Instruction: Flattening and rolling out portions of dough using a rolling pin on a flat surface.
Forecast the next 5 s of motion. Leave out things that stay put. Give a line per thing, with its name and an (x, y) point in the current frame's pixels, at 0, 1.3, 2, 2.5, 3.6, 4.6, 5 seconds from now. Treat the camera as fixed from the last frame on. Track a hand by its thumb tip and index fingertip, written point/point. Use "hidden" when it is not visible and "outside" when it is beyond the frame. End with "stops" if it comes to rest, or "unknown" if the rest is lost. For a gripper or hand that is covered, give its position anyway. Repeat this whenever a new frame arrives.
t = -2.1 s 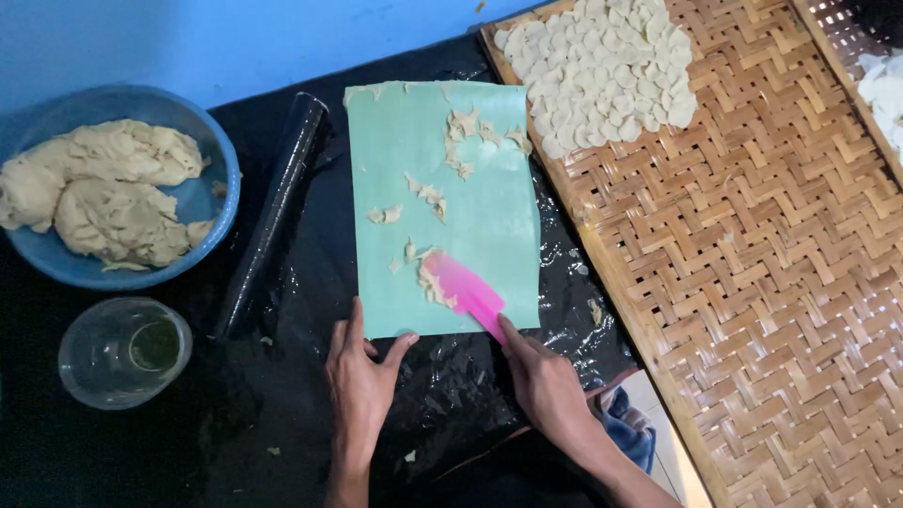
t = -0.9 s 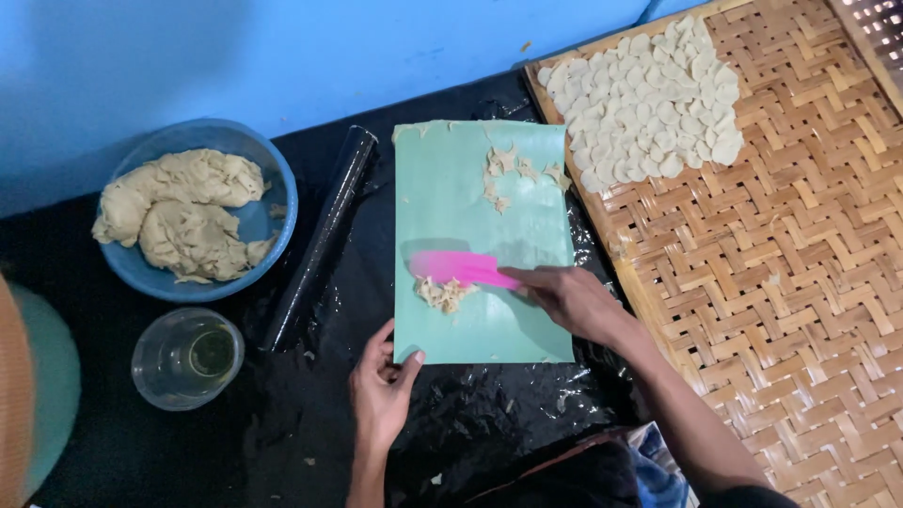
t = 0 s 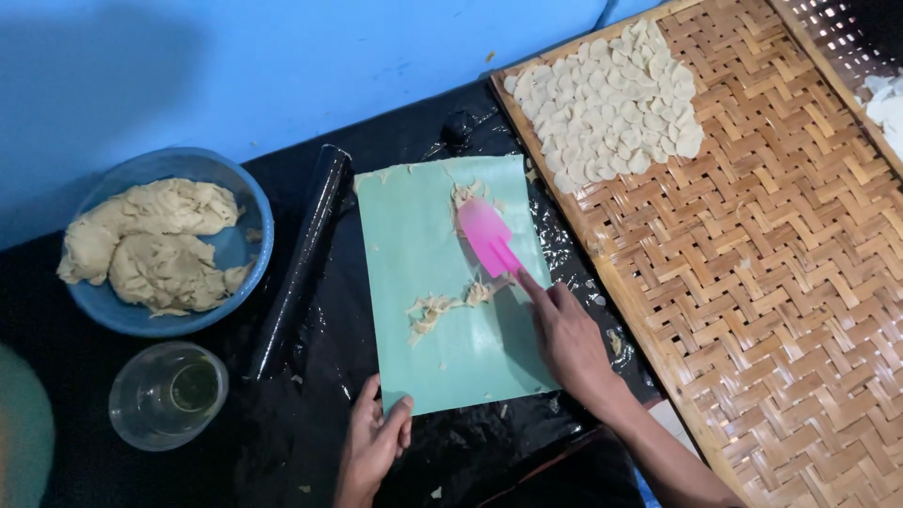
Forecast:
pink spatula: (498, 251) (504, 228) (500, 193) (472, 188) (459, 266) (485, 297) (552, 271)
green plastic mat: (456, 282) (455, 285) (459, 299) (460, 302) (468, 297) (465, 276) (461, 272)
right hand: (530, 309)/(522, 268) (541, 244)/(546, 247) (534, 213)/(540, 216) (513, 204)/(521, 206) (501, 259)/(510, 255) (556, 369)/(518, 310) (588, 337)/(586, 303)

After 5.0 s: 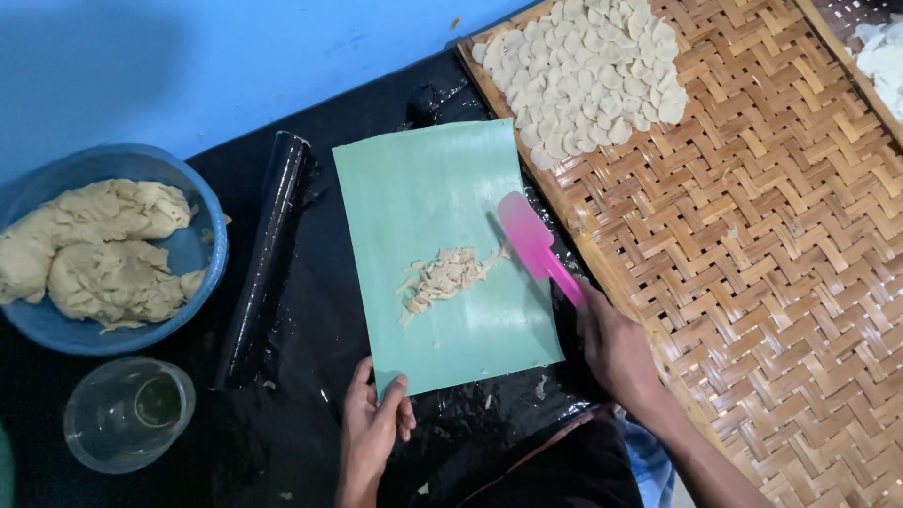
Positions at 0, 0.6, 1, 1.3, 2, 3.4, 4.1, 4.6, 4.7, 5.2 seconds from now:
pink spatula: (539, 251) (463, 298) (432, 354) (440, 337) (501, 294) (561, 200) stops
black rolling pin: (261, 261) (261, 261) (261, 261) (261, 261) (261, 261) (386, 309) (388, 313) (382, 279) (383, 272) (399, 314)
green plastic mat: (446, 254) (445, 255) (447, 252) (447, 251) (446, 252) (410, 265) stops
small portion of dough scraps: (446, 277) (425, 290) (431, 283) (429, 284) (435, 277) (399, 315) stops
left hand: (404, 376)/(398, 358) (410, 375)/(405, 359) (410, 377)/(405, 362) (408, 377)/(403, 359) (411, 377)/(403, 358) (358, 350)/(335, 308) (396, 332)/(354, 292) (357, 233)/(309, 197) (358, 242)/(320, 212) (382, 348)/(365, 310)
right hand: (578, 316)/(576, 281) (525, 378)/(502, 321) (519, 424)/(488, 362) (518, 416)/(481, 358) (549, 354)/(536, 335) (521, 315)/(533, 274) (442, 292)/(431, 248) (415, 199)/(415, 155) (419, 196)/(424, 154) (436, 296)/(435, 248)

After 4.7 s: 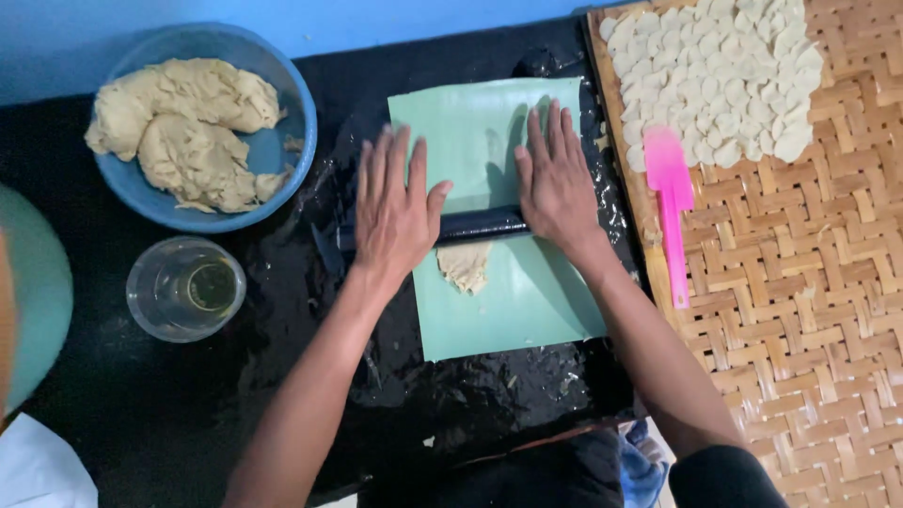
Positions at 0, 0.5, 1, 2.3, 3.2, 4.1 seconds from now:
black rolling pin: (466, 227) (474, 276) (473, 267) (479, 276) (481, 238) (476, 218)
left hand: (448, 190)/(418, 147) (440, 298)/(435, 258) (456, 257)/(421, 212) (469, 265)/(429, 220) (450, 267)/(442, 228) (453, 151)/(405, 100)
right hand: (520, 160)/(538, 116) (508, 267)/(521, 218) (504, 231)/(516, 182) (503, 243)/(516, 196) (536, 157)/(530, 151) (505, 152)/(522, 106)

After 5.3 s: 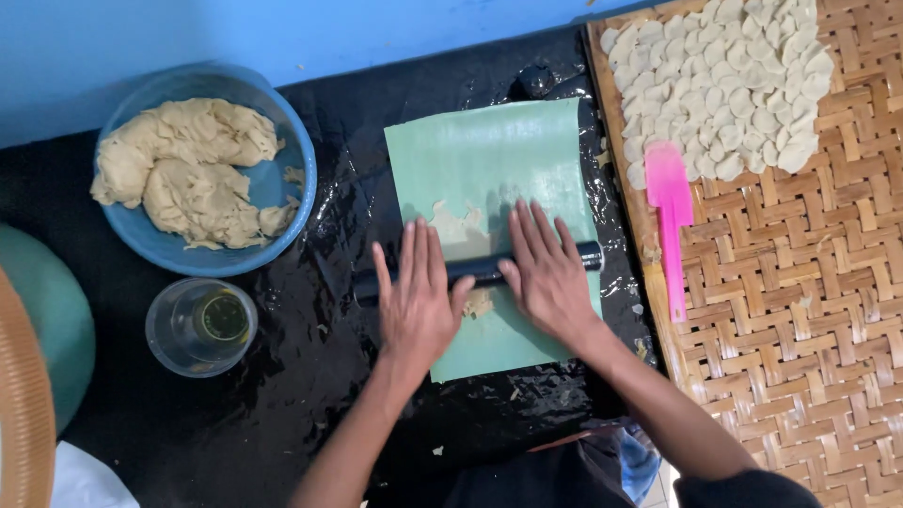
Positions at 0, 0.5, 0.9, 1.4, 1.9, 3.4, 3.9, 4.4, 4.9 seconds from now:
black rolling pin: (478, 272) (473, 210) (485, 211) (406, 160) (402, 198) (469, 250) (469, 191) (478, 198) (476, 217)
green plastic mat: (497, 237) (497, 237) (497, 237) (497, 237) (497, 237) (497, 237) (497, 237) (498, 216) (478, 200)
small portion of dough scraps: (464, 254) (464, 254) (464, 254) (465, 267) (463, 275) (438, 221) stops
left hand: (470, 277)/(429, 230) (448, 135)/(401, 90) (452, 238)/(436, 197) (400, 240)/(380, 220) (399, 254)/(387, 239) (462, 296)/(430, 243) (438, 147)/(400, 109) (441, 227)/(426, 191) (444, 189)/(408, 147)
right hand: (502, 263)/(516, 212) (508, 114)/(530, 69) (540, 98)/(536, 83) (485, 217)/(470, 195) (474, 226)/(457, 199) (511, 252)/(535, 199) (498, 124)/(518, 75) (498, 96)/(501, 84) (486, 151)/(507, 105)

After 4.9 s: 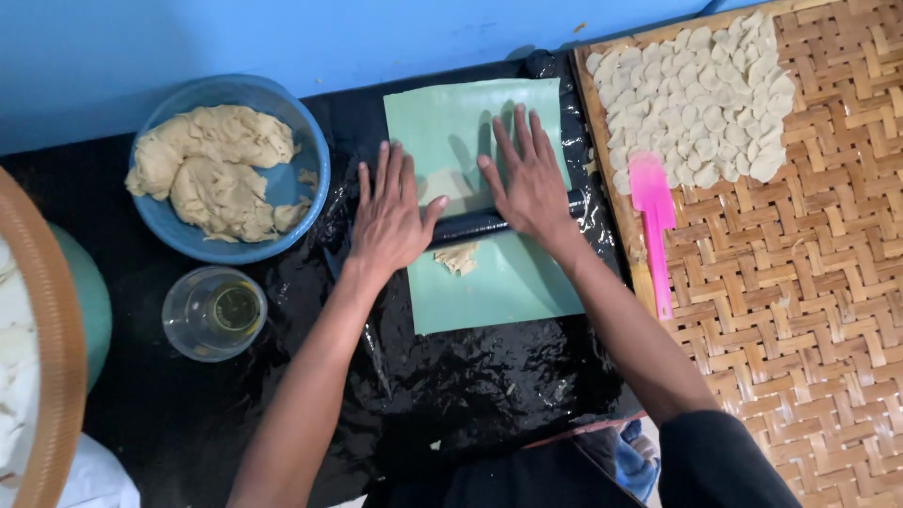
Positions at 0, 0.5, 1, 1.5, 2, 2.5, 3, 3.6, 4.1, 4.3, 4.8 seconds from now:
black rolling pin: (473, 224) (471, 270) (488, 244) (469, 244) (472, 273) (469, 293) (469, 255) (452, 196) (468, 261) (469, 255) (455, 213)
green plastic mat: (485, 205) (485, 205) (484, 205) (471, 191) stops
left hand: (442, 197)/(409, 159) (441, 291)/(415, 247) (432, 276)/(426, 241) (427, 276)/(422, 238) (443, 316)/(419, 267) (425, 317)/(419, 281) (434, 247)/(396, 210) (405, 122)/(371, 83) (434, 281)/(388, 238) (425, 281)/(409, 241) (429, 238)/(390, 182)
right hand: (482, 162)/(501, 120) (506, 264)/(526, 217) (485, 337)/(491, 320) (480, 205)/(495, 164) (503, 272)/(518, 226) (504, 295)/(513, 259) (484, 222)/(488, 178) (477, 104)/(496, 68) (498, 258)/(524, 212) (513, 243)/(530, 206) (496, 187)/(519, 141)

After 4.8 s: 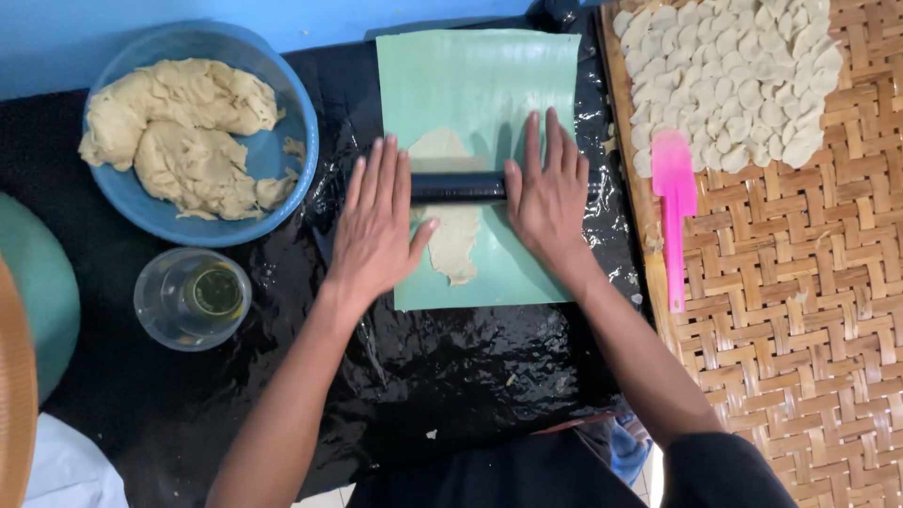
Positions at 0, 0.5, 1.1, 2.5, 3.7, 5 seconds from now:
pink spatula: (674, 203) (674, 203) (674, 203) (674, 203) (674, 203) (686, 218)
black rolling pin: (466, 188) (477, 229) (471, 206) (478, 254) (482, 345) (348, 247)
left hand: (437, 213)/(397, 150) (428, 273)/(405, 225) (436, 172)/(413, 128) (421, 269)/(416, 232) (433, 372)/(423, 335) (348, 323)/(306, 307)
right hand: (511, 161)/(539, 112) (522, 265)/(532, 219) (522, 153)/(538, 130) (524, 212)/(536, 190) (523, 362)/(534, 336) (678, 307)/(703, 292)

